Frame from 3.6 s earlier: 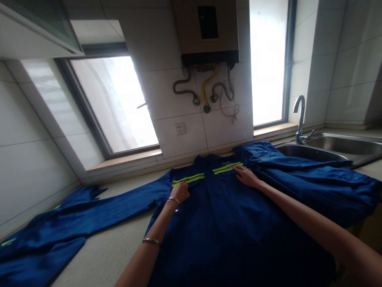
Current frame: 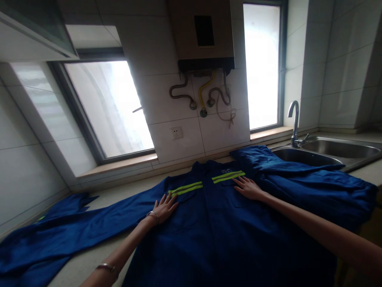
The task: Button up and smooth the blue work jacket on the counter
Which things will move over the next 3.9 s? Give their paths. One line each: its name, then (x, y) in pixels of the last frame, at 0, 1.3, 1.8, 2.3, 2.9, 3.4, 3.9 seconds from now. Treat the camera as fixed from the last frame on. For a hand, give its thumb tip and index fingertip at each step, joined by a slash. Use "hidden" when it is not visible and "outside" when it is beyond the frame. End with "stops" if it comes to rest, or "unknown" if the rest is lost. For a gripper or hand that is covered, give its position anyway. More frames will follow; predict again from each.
blue work jacket with reflective stripes: (215, 225) (214, 235) stops
right hand: (235, 188)/(233, 179) (258, 165)/(259, 162) (258, 163)/(260, 163) (225, 169)/(223, 171) (228, 170)/(227, 172) (225, 159)/(224, 160) (203, 169)/(209, 169)

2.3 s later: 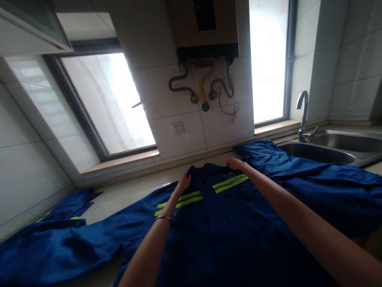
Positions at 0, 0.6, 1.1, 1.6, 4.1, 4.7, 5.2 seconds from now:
left hand: (191, 175)/(191, 174) (188, 178)/(189, 175) (188, 176)/(189, 173) (197, 177)/(197, 171) (183, 173)/(186, 171) (190, 174)/(189, 176) (188, 175)/(189, 172)
right hand: (228, 165)/(227, 167) (231, 166)/(230, 168) (229, 154)/(228, 155) (205, 165)/(211, 165) unknown

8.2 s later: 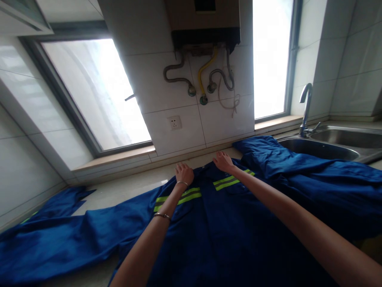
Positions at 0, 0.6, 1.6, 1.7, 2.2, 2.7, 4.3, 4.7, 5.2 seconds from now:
blue work jacket with reflective stripes: (217, 227) (216, 227) (217, 225) (217, 225) (216, 224) (216, 225) (215, 220) (216, 221) (216, 223)
left hand: (193, 168)/(187, 165) (195, 173)/(191, 166) (190, 169)/(189, 171) (188, 168)/(188, 169) (190, 170)/(186, 170) (197, 176)/(191, 171) unknown

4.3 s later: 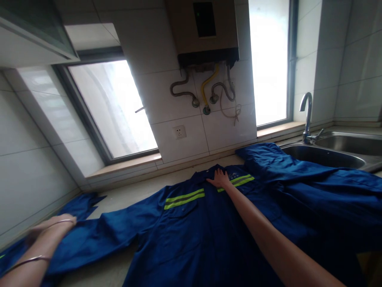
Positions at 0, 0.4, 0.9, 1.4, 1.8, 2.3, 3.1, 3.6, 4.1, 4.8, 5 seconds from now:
blue work jacket with reflective stripes: (219, 228) (219, 229) (220, 231) (220, 234) (221, 237) (221, 236) (222, 240) stops

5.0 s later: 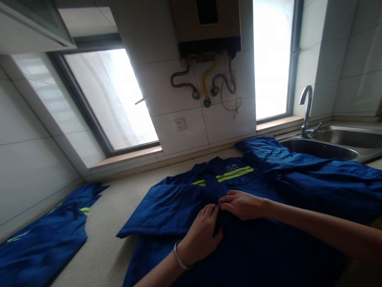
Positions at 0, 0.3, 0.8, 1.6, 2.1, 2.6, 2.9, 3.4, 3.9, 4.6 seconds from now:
left hand: (219, 228)/(224, 209) (219, 228)/(224, 208) (218, 228)/(224, 213) (213, 219)/(217, 217) (212, 218)/(218, 212) (210, 218)/(217, 210) (211, 217)/(216, 207) (217, 217)/(216, 213) (216, 217)/(216, 216) (206, 191)/(209, 189)
right hand: (229, 209)/(222, 211) (230, 208)/(221, 207) (233, 212)/(221, 211) (224, 205)/(221, 207) (224, 206)/(219, 207) (229, 214)/(220, 208) (228, 218)/(219, 207) (223, 214)/(220, 212) (223, 213)/(218, 210) (225, 189)/(221, 188)

